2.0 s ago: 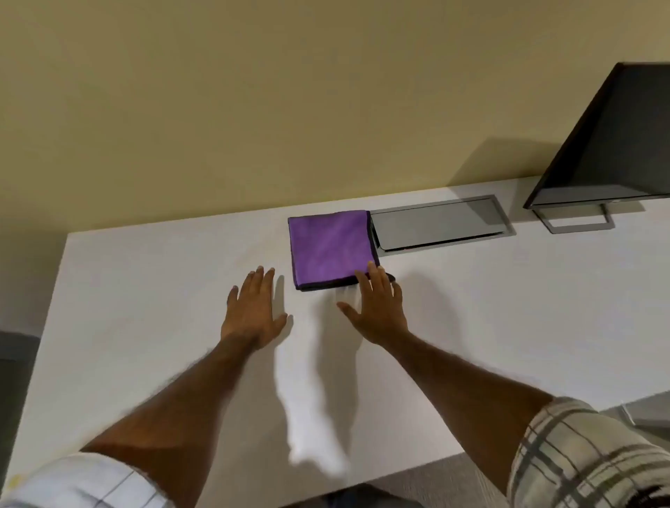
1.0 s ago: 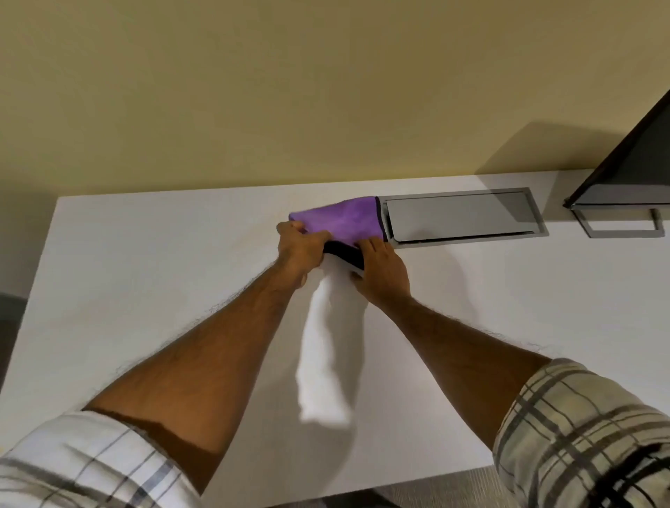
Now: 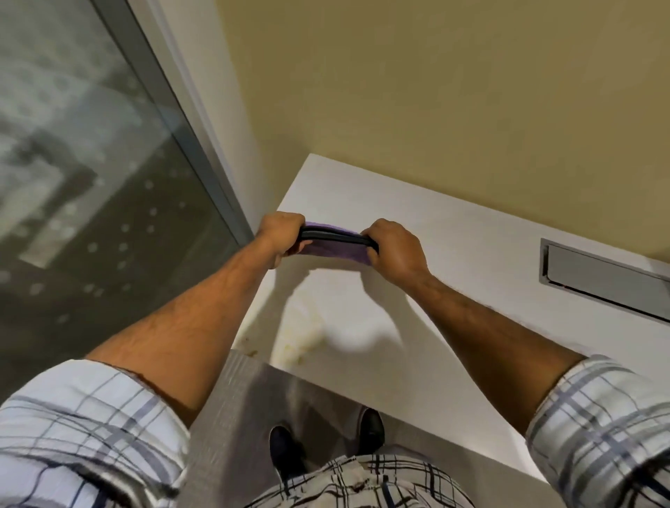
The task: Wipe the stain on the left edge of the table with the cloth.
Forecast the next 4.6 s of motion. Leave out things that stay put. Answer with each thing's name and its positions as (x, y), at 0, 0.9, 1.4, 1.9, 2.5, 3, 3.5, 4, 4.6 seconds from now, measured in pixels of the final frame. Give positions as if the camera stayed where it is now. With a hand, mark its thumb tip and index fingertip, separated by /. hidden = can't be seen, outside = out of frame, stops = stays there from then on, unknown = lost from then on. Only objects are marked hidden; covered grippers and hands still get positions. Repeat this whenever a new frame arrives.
purple cloth with black trim: (335, 242) (308, 325) (312, 323) (318, 308) (292, 322) (287, 338) (292, 356) (297, 366) (283, 364)
left hand: (300, 227)/(303, 230) (273, 356)/(266, 360) (260, 391)/(243, 378) (242, 399)/(224, 385) (213, 396)/(198, 387) (200, 406)/(195, 396) (191, 408)/(187, 373) (176, 427)/(169, 383) (169, 441)/(158, 401)
right hand: (374, 247)/(363, 241) (310, 329)/(324, 307) (278, 335)/(281, 307) (288, 308)/(292, 290) (266, 327)/(274, 307) (251, 343)/(272, 312) (252, 364)/(278, 327) (257, 362)/(282, 333) (268, 386)/(249, 353)

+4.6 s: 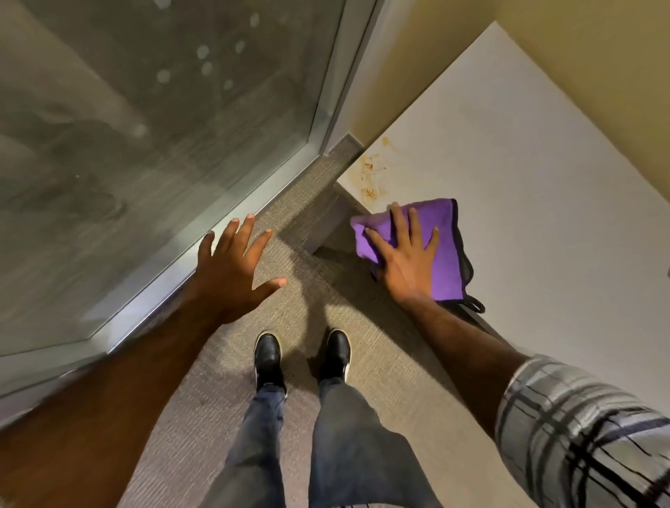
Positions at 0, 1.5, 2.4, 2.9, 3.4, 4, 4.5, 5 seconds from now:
purple cloth with black trim: (417, 250) (396, 209) (386, 205) (398, 208) (431, 176) (386, 153) (367, 176) (377, 200)
left hand: (283, 280)/(264, 233) (263, 265)/(242, 225) (287, 235)/(270, 196) (297, 245)/(279, 209) (297, 240)/(279, 207) (288, 252)/(272, 219) (297, 272)/(280, 250) (302, 276)/(289, 236)
right hand: (375, 268)/(372, 225) (352, 211)/(364, 171) (356, 231)/(350, 189) (363, 220)/(367, 185) (415, 146)/(438, 142) (335, 146)/(349, 142) (327, 209)/(328, 186) (349, 230)/(338, 194)

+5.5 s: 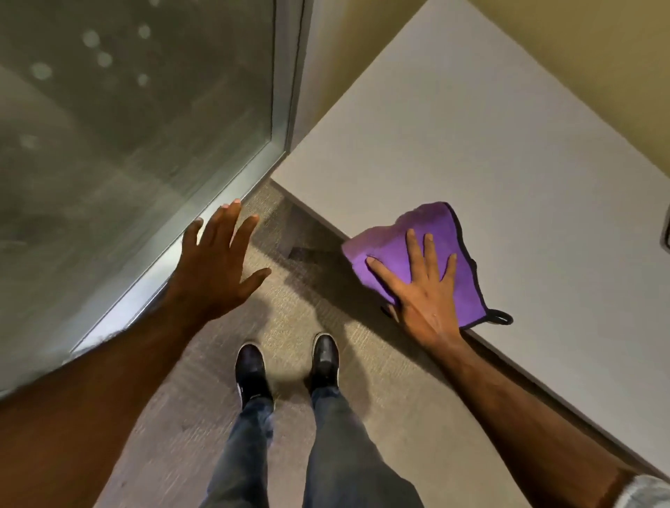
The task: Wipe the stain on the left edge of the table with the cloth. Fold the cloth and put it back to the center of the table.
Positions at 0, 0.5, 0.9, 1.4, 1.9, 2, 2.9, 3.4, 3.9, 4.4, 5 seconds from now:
purple cloth with black trim: (419, 264) (455, 282) (453, 270) (440, 193) (350, 148) (333, 150) (436, 300) (513, 340) (647, 356) outside outside
left hand: (271, 268)/(251, 218) (314, 248)/(303, 191) (343, 232)/(334, 176) (326, 221)/(315, 167) (274, 226)/(260, 172) (268, 228)/(252, 170) (334, 254)/(326, 190) (530, 305)/(473, 315) outside outside outside
right hand: (389, 300)/(381, 250) (406, 284)/(435, 245) (423, 255)/(438, 232) (418, 163)/(435, 150) (319, 128)/(334, 109) (296, 139)/(308, 119) (400, 335)/(401, 291) (510, 335)/(537, 308) (606, 341)/outside outside/(644, 312) outside

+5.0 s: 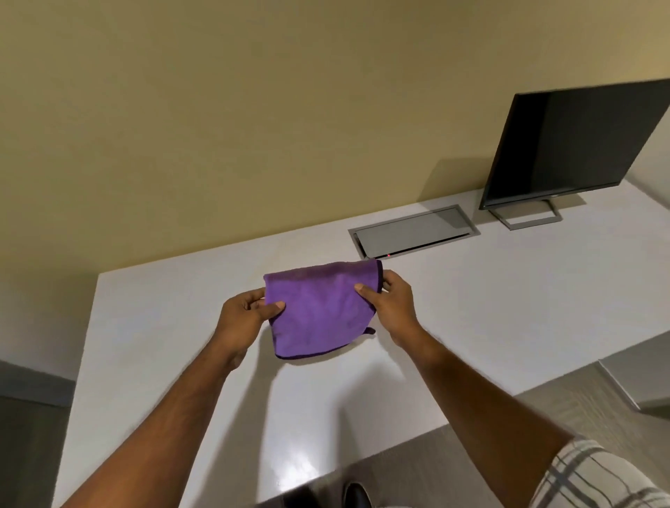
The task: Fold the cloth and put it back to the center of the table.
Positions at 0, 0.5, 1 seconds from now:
purple cloth with black trim: (321, 308) (324, 265) (321, 256)
left hand: (280, 305)/(278, 292) (287, 247)/(281, 247) (288, 242)/(283, 243)
right hand: (357, 282)/(366, 274) (353, 235)/(361, 236) (342, 227)/(344, 224)

